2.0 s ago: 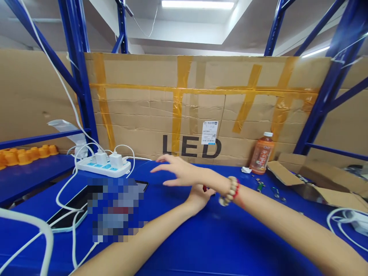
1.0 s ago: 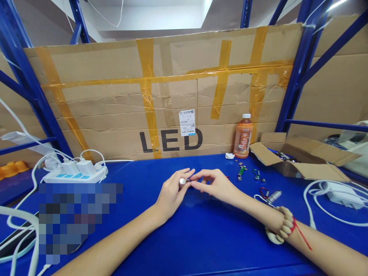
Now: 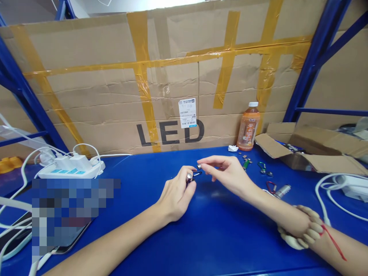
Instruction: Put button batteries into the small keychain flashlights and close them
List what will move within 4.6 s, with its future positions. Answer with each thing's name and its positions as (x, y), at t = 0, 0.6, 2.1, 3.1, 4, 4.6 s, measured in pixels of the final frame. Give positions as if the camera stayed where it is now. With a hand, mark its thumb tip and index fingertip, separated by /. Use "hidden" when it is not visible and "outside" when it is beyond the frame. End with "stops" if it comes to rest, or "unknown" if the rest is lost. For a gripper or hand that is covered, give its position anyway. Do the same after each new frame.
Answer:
red keychain flashlight: (189, 178) (194, 177) (195, 182) stops
left hand: (194, 179)/(196, 181) (193, 178)/(200, 175) (197, 185)/(196, 184) (195, 185)/(196, 191) (194, 181)/(200, 181) (195, 181)/(202, 182)
right hand: (200, 166)/(195, 164) (200, 175)/(199, 176) (198, 182)/(200, 184) (198, 189)/(200, 188) (196, 181)/(203, 186) (201, 181)/(200, 183)

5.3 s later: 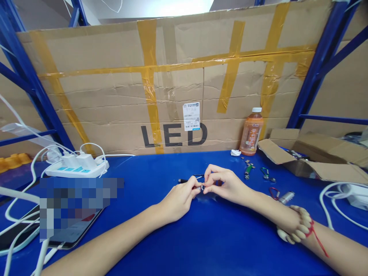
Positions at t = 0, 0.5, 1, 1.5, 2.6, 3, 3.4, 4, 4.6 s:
red keychain flashlight: (201, 187) (198, 185) (197, 183) (197, 183) (199, 184) (199, 185) (198, 182) (196, 181) (193, 179)
left hand: (198, 189)/(198, 194) (197, 186)/(195, 192) (197, 185)/(203, 182) (196, 185)/(202, 184) (197, 186)/(199, 190) (198, 187)/(197, 192) (196, 185)/(196, 189) (197, 183)/(199, 186) (196, 179)/(199, 177)
right hand: (203, 189)/(206, 192) (198, 187)/(207, 190) (197, 183)/(205, 188) (198, 180)/(204, 189) (203, 186)/(203, 189) (200, 187)/(206, 190) (195, 182)/(203, 188) (197, 178)/(200, 185) (204, 164)/(204, 172)

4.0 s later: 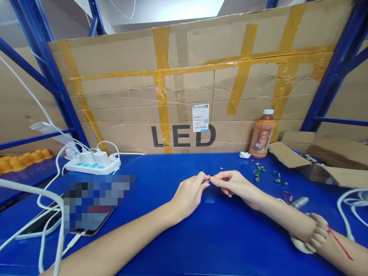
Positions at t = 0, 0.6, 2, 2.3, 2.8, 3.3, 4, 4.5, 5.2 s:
red keychain flashlight: (206, 181) (206, 178) (200, 177) (196, 176) (201, 177) (202, 178) (210, 176) (212, 178) (187, 166)
end cap with red carabiner: hidden hidden hidden (207, 182) (208, 183) (216, 187) (211, 168) (210, 169) (189, 172)
left hand: (208, 183)/(210, 185) (207, 179)/(210, 177) (209, 177)/(201, 180) (203, 173)/(197, 179) (206, 176)/(200, 183) (208, 177)/(201, 183) (209, 175)/(208, 183) (209, 175)/(210, 184) (186, 166)/(190, 164)
right hand: (208, 177)/(211, 184) (215, 164)/(214, 172) (213, 187)/(209, 189) (211, 184)/(207, 185) (209, 189)/(207, 190) (209, 185)/(209, 192) (217, 173)/(207, 166) (214, 175)/(206, 169) (218, 176)/(208, 167)

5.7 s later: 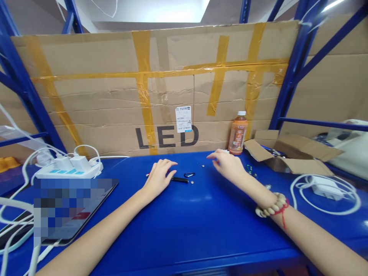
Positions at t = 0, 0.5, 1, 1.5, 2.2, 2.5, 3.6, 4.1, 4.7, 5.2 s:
green keychain flashlight: (227, 169) (210, 171) (190, 173) (190, 175) (185, 177) (187, 179) (186, 177) (188, 179) (185, 176) (187, 180)
left hand: (175, 170)/(178, 166) (186, 179)/(191, 178) (190, 178)/(189, 172) (186, 174)/(187, 172) (189, 177)/(190, 173) (191, 180)/(192, 178) (189, 179)/(193, 178) (191, 182)/(193, 182) (189, 177)/(188, 171) (192, 181)/(192, 178)
right hand: (216, 161)/(208, 159) (229, 169)/(228, 166) (195, 172)/(190, 170) (226, 161)/(226, 158) (232, 164)/(231, 166) (214, 166)/(215, 167) (192, 181)/(189, 179) (204, 161)/(200, 160) (225, 164)/(228, 162) (228, 165)/(223, 165)

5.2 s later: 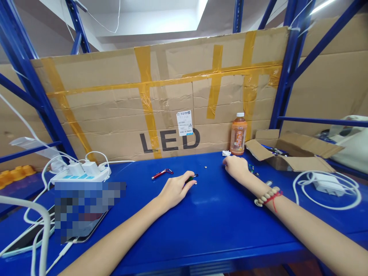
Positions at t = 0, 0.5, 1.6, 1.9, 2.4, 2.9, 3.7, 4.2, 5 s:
left hand: (194, 181)/(195, 178) (194, 180)/(193, 178) (191, 179)/(194, 177) (191, 179)/(192, 179) (190, 178)/(194, 177) (187, 181)/(198, 186) (192, 178)/(188, 181) (192, 178)/(189, 183) (194, 184)/(191, 184)
right hand: (229, 165)/(225, 165) (215, 170)/(213, 170) (195, 175)/(191, 173) (193, 174)/(189, 173) (193, 179)/(192, 174) (197, 171)/(194, 173) (196, 191)/(195, 190) (194, 172)/(192, 172) (191, 183)/(193, 184)

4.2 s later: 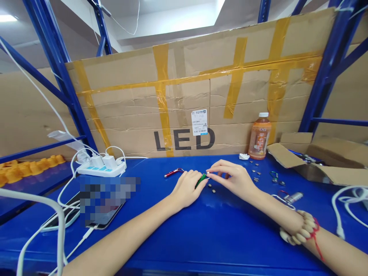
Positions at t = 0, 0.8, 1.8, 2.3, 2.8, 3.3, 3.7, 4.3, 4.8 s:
silver button battery: (213, 191) (213, 191) (210, 191) (209, 190) (205, 179) (206, 179) hidden hidden hidden
right hand: (210, 174)/(207, 173) (206, 185)/(208, 186) (211, 191)/(212, 191) (210, 190)/(211, 190) (208, 179)/(206, 179) (209, 179)/(206, 181) (209, 175)/(210, 176) (250, 170)/(246, 171) (229, 176)/(227, 173)

